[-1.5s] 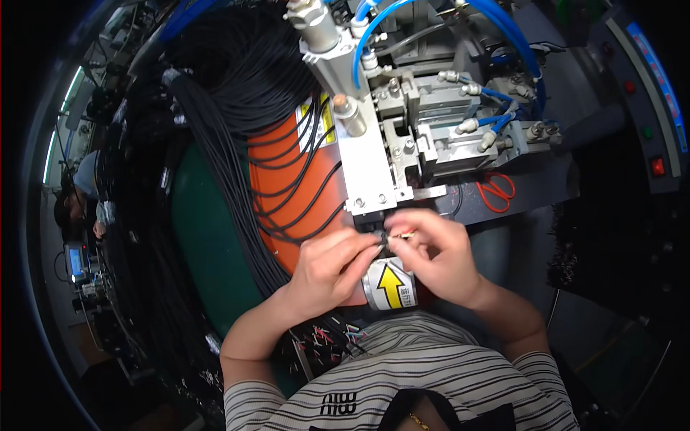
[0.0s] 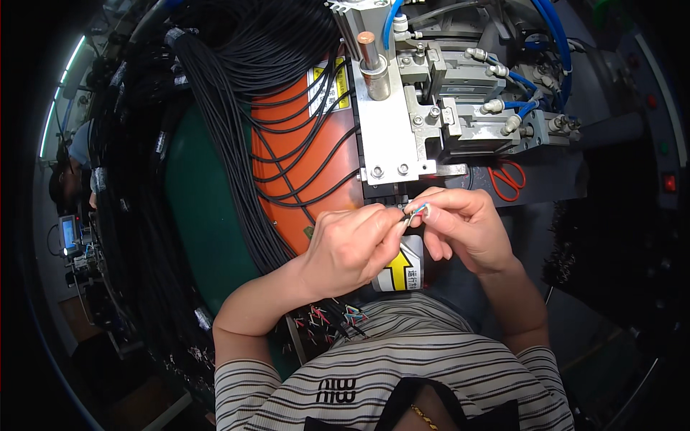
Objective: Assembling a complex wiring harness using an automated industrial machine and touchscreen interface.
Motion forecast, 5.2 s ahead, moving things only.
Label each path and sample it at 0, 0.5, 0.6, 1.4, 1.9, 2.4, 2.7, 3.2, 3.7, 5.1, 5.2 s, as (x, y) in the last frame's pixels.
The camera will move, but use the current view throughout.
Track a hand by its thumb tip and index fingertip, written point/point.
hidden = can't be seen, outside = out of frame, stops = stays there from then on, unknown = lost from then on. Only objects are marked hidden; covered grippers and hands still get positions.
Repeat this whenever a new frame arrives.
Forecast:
single black cable with stripped wires: (403, 218) (407, 206) (408, 206) (410, 203) (373, 210) (321, 195) stops
bunch of black cables with metal connectors: (289, 54) (289, 54) (289, 54) (289, 54) (289, 54) (289, 54) (289, 54) (289, 54) (334, 31) outside outside
left hand: (394, 228)/(399, 216) (393, 227)/(403, 209) (390, 228)/(404, 207) (392, 235)/(415, 202) (362, 230)/(374, 207) (292, 56)/(293, 35) (314, 33)/(318, 6) (295, 4)/outside outside outside outside
right hand: (425, 212)/(409, 210) (423, 210)/(430, 209) (422, 210)/(430, 211) (429, 207)/(429, 201) (426, 202)/(429, 202) (353, 255)/(351, 244) (353, 259)/(350, 248) (352, 267)/(348, 254) (353, 269)/(349, 256) (362, 266)/(358, 255) (362, 266)/(359, 255)

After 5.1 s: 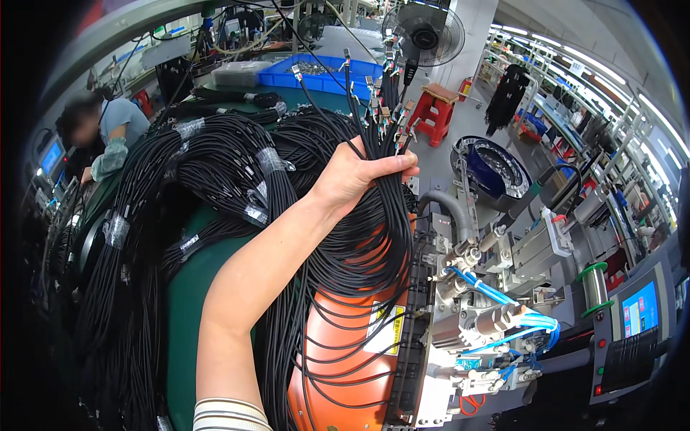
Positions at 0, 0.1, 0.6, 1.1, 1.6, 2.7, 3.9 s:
bunch of black cables with metal connectors: (388, 205) (389, 204) (356, 181) (354, 215) stops
bundle of black cables with stripped colored ends: (282, 318) (282, 318) (282, 318) (282, 318) (284, 360) (342, 396) (361, 402)
left hand: (409, 161)/(408, 150) (410, 160)/(407, 149) (343, 117)/(314, 100) (255, 306)/(243, 279) (291, 340)/(296, 332) (331, 429)/(355, 420) outside/(398, 426)
right hand: outside outside outside outside/(331, 413) (268, 377)/(288, 347) outside outside/(412, 419)

